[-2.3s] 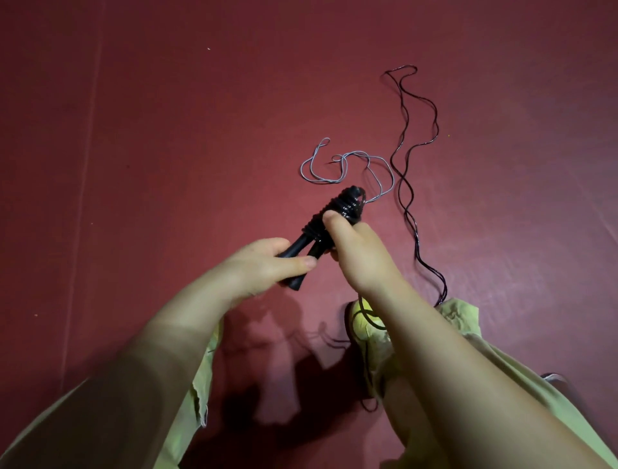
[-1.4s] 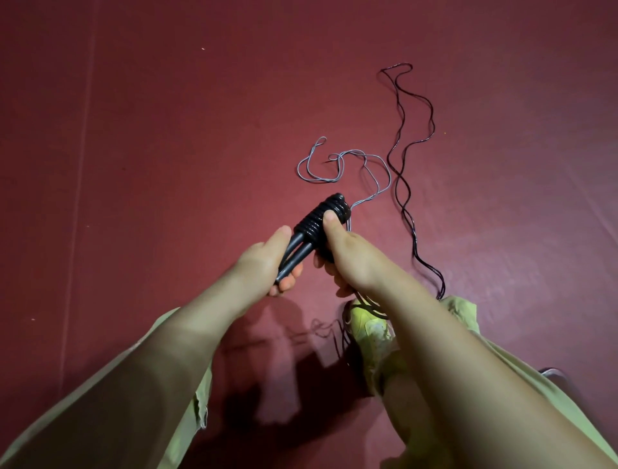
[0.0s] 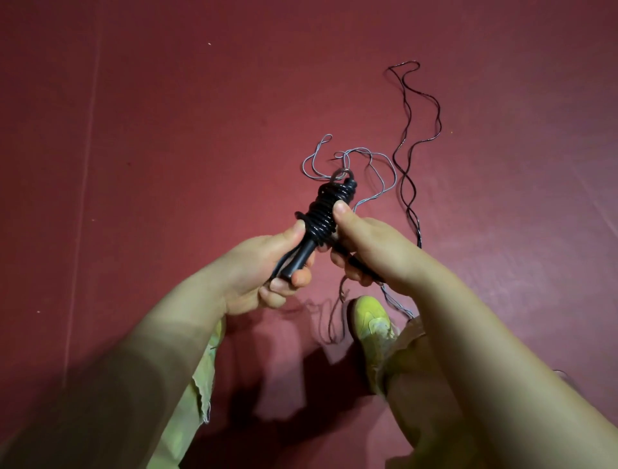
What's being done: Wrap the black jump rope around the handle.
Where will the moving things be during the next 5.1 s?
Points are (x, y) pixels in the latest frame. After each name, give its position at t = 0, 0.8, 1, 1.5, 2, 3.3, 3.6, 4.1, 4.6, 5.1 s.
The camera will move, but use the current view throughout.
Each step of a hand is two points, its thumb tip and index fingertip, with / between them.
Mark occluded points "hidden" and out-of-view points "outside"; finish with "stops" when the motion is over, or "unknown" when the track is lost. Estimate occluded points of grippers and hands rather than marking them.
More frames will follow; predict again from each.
black jump rope: (322, 219) (328, 216) (326, 215) (330, 230) (334, 230) (321, 229) (327, 221) (316, 237) (313, 231) (314, 228)
left hand: (306, 221)/(313, 261) (301, 221)/(328, 269) (308, 224)/(317, 260) (330, 264)/(294, 265) (314, 226)/(331, 277) (329, 257)/(300, 264) (294, 215)/(329, 267) (301, 230)/(314, 273) (297, 230)/(292, 264) (312, 236)/(286, 248)
right hand: (330, 199)/(324, 250) (330, 194)/(331, 245) (335, 191)/(330, 243) (321, 203)/(337, 240) (327, 197)/(333, 253) (325, 208)/(338, 239) (340, 210)/(338, 230) (322, 220)/(325, 259) (324, 209)/(313, 261) (315, 212)/(304, 243)

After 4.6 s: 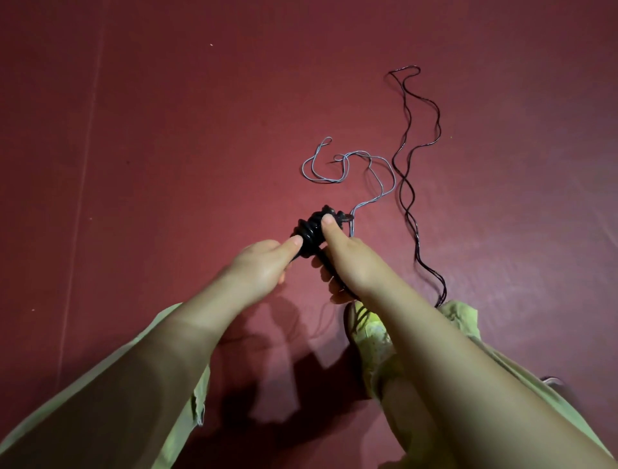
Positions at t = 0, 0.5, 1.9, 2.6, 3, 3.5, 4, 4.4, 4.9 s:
left hand: (295, 232)/(289, 267) (310, 239)/(283, 250) (284, 217)/(291, 268) (306, 244)/(275, 256) (310, 231)/(312, 283) (301, 228)/(304, 286) (300, 240)/(289, 274) (306, 254)/(276, 260) (284, 210)/(328, 287)
right hand: (322, 212)/(310, 264) (313, 215)/(302, 246) (312, 220)/(325, 269) (318, 222)/(320, 253) (316, 220)/(327, 245) (322, 203)/(323, 246) (320, 219)/(322, 261) (317, 221)/(315, 259) (327, 222)/(328, 243)

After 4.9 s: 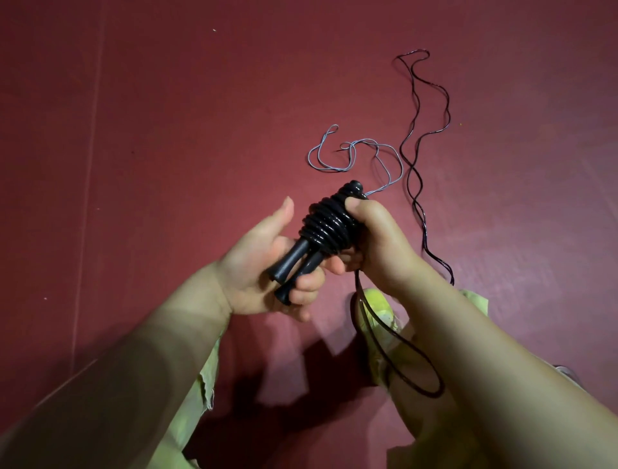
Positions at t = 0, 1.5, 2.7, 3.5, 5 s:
black jump rope: (326, 228) (314, 251) (311, 234) (313, 239) (288, 231)
left hand: (294, 196)/(340, 274) (328, 289)/(321, 292) (321, 247)/(292, 264) (329, 269)/(314, 265) (316, 250)/(307, 235)
right hand: (339, 208)/(339, 230) (325, 242)/(340, 247) (317, 235)/(313, 244) (323, 231)/(320, 245) (318, 244)/(312, 237)

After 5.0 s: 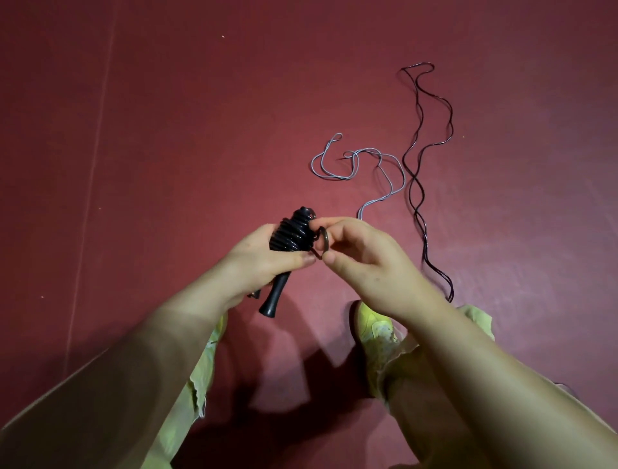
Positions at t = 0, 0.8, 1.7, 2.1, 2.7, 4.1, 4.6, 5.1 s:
black jump rope: (291, 240) (308, 258) (317, 254) (314, 257) (313, 267) (319, 279) (340, 271) (524, 293)
left hand: (318, 260)/(309, 243) (302, 228)/(318, 250) (333, 261)/(329, 213) (322, 265)/(329, 222) (322, 277)/(332, 233) (325, 288)/(324, 279) (362, 259)/(358, 263) (606, 288)/(610, 309)
right hand: (321, 253)/(315, 246) (343, 214)/(347, 195) (343, 219)/(342, 239) (341, 231)/(340, 239) (336, 229)/(336, 237) (335, 231)/(344, 247) (390, 210)/(379, 236) outside/(600, 308)

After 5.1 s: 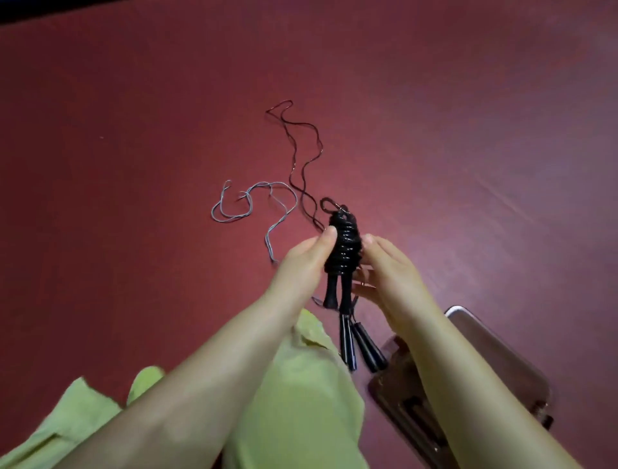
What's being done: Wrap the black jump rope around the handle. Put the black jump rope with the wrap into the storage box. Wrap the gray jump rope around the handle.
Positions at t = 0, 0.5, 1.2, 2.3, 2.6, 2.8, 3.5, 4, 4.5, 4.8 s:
black jump rope: (343, 251) (469, 353) (469, 353) (469, 353) (469, 353) hidden hidden hidden hidden hidden
gray jump rope with black handles: (266, 202) (266, 202) (266, 202) (270, 259) (295, 254) (300, 279) (232, 317) (220, 333) (224, 322) (198, 289)
left hand: (334, 230)/(350, 241) (496, 331)/(475, 343) (464, 311)/(451, 314) (293, 284)/(296, 297) (284, 267)/(296, 277) (278, 220)/(295, 239) (168, 314)/(180, 325) (159, 292)/(157, 303) (163, 282)/(165, 292) (95, 247)/(133, 238)
right hand: (359, 236)/(343, 243) (490, 347)/(484, 354) (471, 339)/(461, 341) (327, 305)/(332, 311) (322, 267)/(324, 277) (303, 226)/(302, 239) (189, 221)/(168, 252) (132, 267)/(164, 277) (168, 229)/(185, 272) (152, 242)/(184, 283)

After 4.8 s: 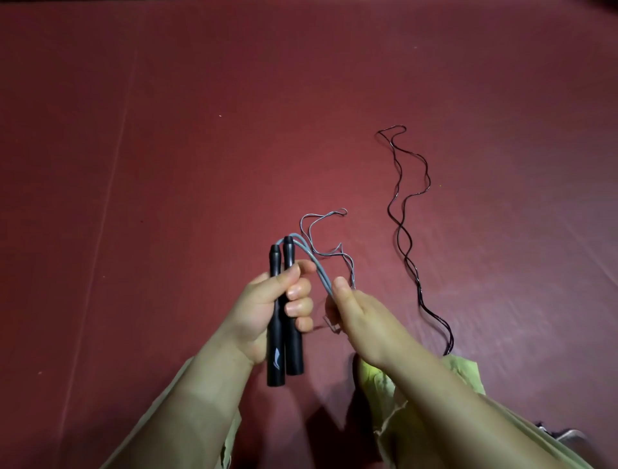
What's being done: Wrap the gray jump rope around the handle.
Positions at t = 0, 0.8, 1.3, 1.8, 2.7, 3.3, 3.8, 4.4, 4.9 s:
gray jump rope with black handles: (286, 300) (342, 366) (315, 333) (320, 322) (351, 373) (313, 320) (347, 303) (336, 313) (342, 311)
left hand: (305, 275)/(319, 265) (375, 375)/(383, 373) (347, 312)/(346, 305) (337, 276)/(345, 271) (375, 359)/(363, 373) (335, 300)/(332, 296) (349, 288)/(366, 314) (341, 322)/(319, 313) (329, 281)/(364, 331)
right hand: (339, 277)/(337, 323) (343, 309)/(356, 320) (346, 281)/(347, 299) (341, 270)/(363, 309) (337, 326)/(352, 319) (331, 286)/(337, 308) (366, 258)/(365, 291) (345, 276)/(346, 311) (357, 259)/(352, 289)

